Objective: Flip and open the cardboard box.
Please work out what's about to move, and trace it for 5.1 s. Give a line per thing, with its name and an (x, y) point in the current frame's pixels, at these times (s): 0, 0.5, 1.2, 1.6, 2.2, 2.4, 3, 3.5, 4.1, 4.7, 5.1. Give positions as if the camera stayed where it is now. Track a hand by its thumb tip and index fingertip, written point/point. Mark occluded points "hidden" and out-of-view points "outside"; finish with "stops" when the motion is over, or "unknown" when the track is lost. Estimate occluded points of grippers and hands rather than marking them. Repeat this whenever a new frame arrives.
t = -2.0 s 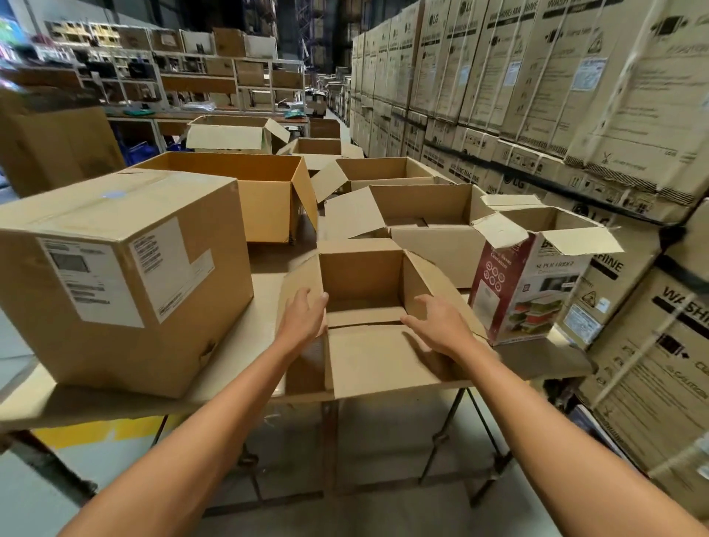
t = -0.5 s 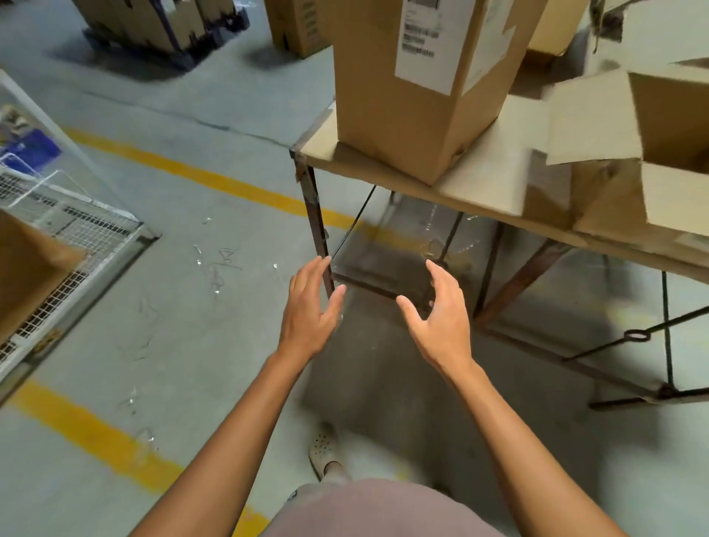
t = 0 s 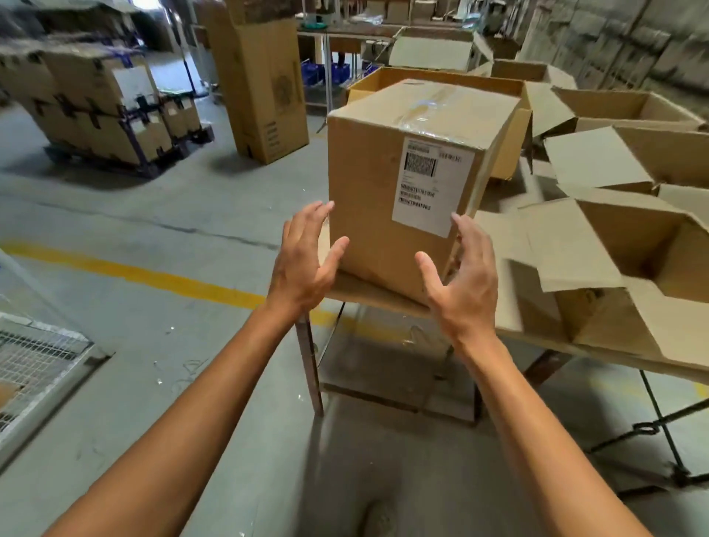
brown cardboard box with white shipping labels: (415, 188) (406, 189) (396, 166) (404, 162) (413, 191) (418, 195) (421, 186) (436, 105) (434, 154) (427, 165) (415, 160)
left hand: (343, 237)/(329, 207) (396, 75)/(378, 65) (344, 86)/(342, 111) (333, 136)/(331, 135) (316, 115)/(351, 139) (374, 60)/(371, 93) (390, 108)/(366, 121) (375, 115)/(352, 106) (379, 187)/(357, 165) (391, 90)/(385, 77) (347, 81)/(377, 123)
right hand: (422, 252)/(455, 217) (455, 100)/(516, 83) (422, 129)/(508, 111) (415, 187)/(508, 151) (532, 121)/(534, 147) (501, 97)/(516, 119) (471, 138)/(531, 150) (463, 146)/(557, 118) (441, 219)/(496, 204) (476, 142)/(517, 113) (538, 130)/(503, 130)

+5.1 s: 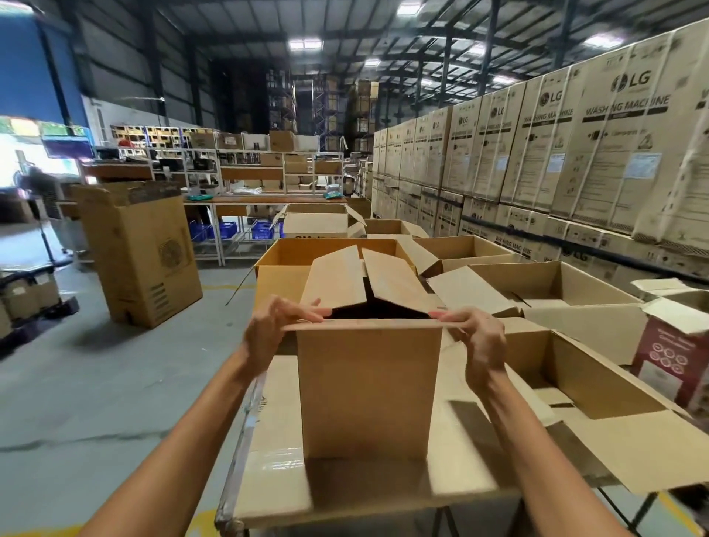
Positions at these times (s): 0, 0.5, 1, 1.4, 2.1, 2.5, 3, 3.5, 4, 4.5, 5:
brown cardboard box with white shipping labels: (366, 354) (370, 353) (375, 349) (380, 347) (369, 329) (362, 317) (363, 325) (385, 316) (369, 368) (203, 210) (203, 210)
left hand: (289, 298)/(323, 327) (376, 325)/(383, 320) (328, 296)/(321, 284) (315, 307)/(320, 279) (337, 292)/(336, 274) (335, 267)/(331, 256) (323, 261)/(318, 259) (350, 291)/(339, 302) (335, 306)/(313, 280) (56, 530)/(48, 467) outside
right hand: (462, 318)/(437, 324) (395, 311)/(384, 313) (396, 281)/(397, 266) (417, 310)/(425, 292) (396, 286)/(397, 276) (387, 277)/(390, 256) (394, 265)/(397, 256) (412, 318)/(397, 295) (399, 346)/(402, 310) (134, 507)/(162, 444) outside

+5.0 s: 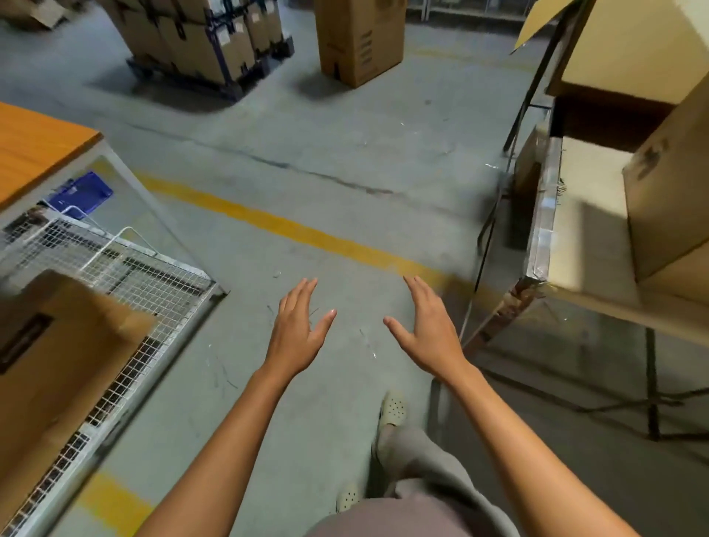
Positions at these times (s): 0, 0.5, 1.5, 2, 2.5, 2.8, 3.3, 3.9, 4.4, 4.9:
orange-yellow cardboard box: (631, 50) (631, 50) (631, 50) (631, 50) (664, 123) (657, 117) (639, 83) (670, 15) (635, 27) outside
left hand: (331, 309)/(314, 280) (340, 158)/(327, 140) outside outside outside outside outside outside outside outside
right hand: (385, 317)/(407, 274) (389, 178)/(408, 162) outside outside outside outside/(609, 23) outside outside outside outside

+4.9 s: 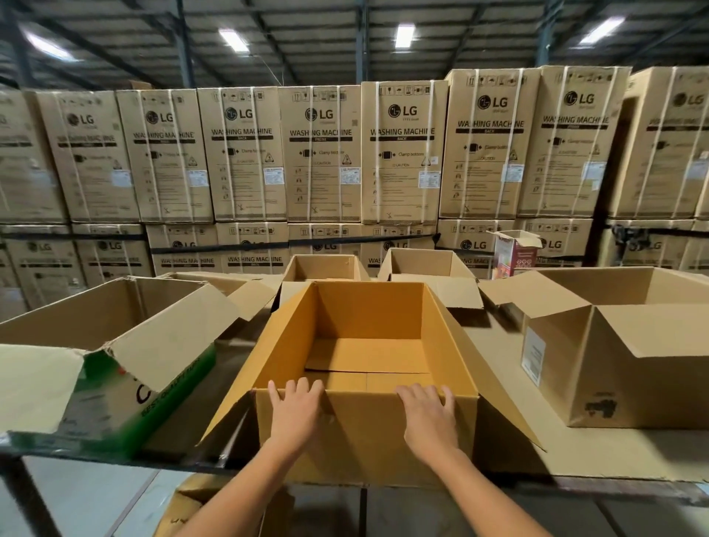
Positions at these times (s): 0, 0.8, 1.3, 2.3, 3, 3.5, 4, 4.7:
orange-yellow cardboard box: (366, 376) (371, 281) stops
left hand: (329, 413)/(321, 386) (294, 480)/(261, 399) outside outside outside outside (31, 296)/(36, 288) (128, 262)/(134, 256)
right hand: (413, 416)/(395, 382) (373, 485)/(409, 406) outside outside outside outside (56, 304)/(76, 296) (136, 266)/(153, 266)

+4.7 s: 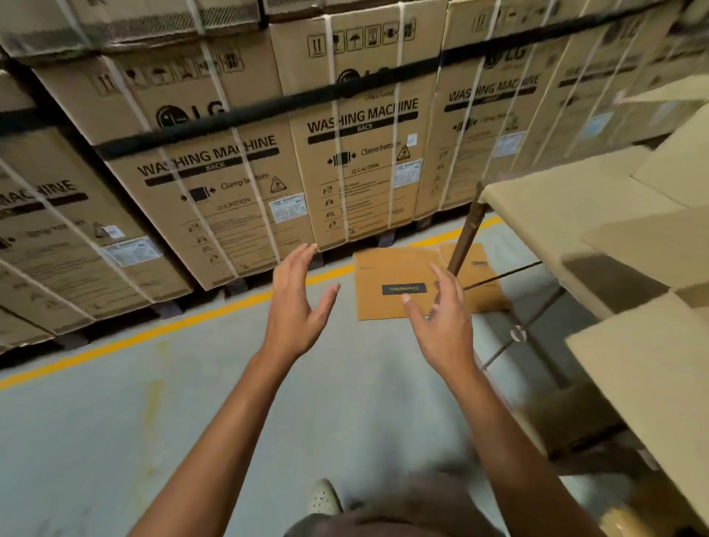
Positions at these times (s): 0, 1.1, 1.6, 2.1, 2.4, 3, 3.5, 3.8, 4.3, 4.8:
left hand: (335, 280)/(316, 244) (485, 78)/(489, 62) (563, 32)/(576, 17) outside outside outside outside outside outside outside
right hand: (407, 293)/(429, 263) (510, 97)/(537, 91) (572, 48)/(603, 45) (698, 6)/outside outside outside outside outside outside outside

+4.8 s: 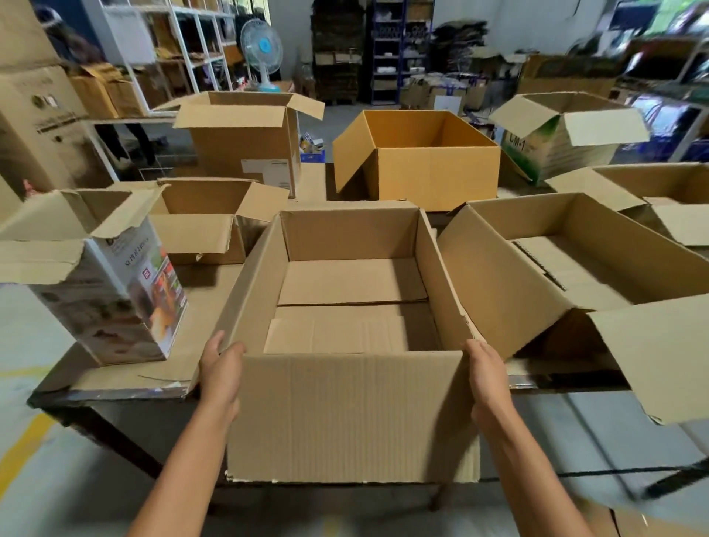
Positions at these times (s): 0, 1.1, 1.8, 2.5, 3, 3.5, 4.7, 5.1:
wide shallow brown cardboard box: (352, 332) (505, 148) outside outside outside outside outside outside
left hand: (243, 343)/(228, 326) (345, 135)/(337, 106) outside outside outside outside outside outside
right hand: (463, 344)/(463, 355) outside outside outside outside outside outside outside

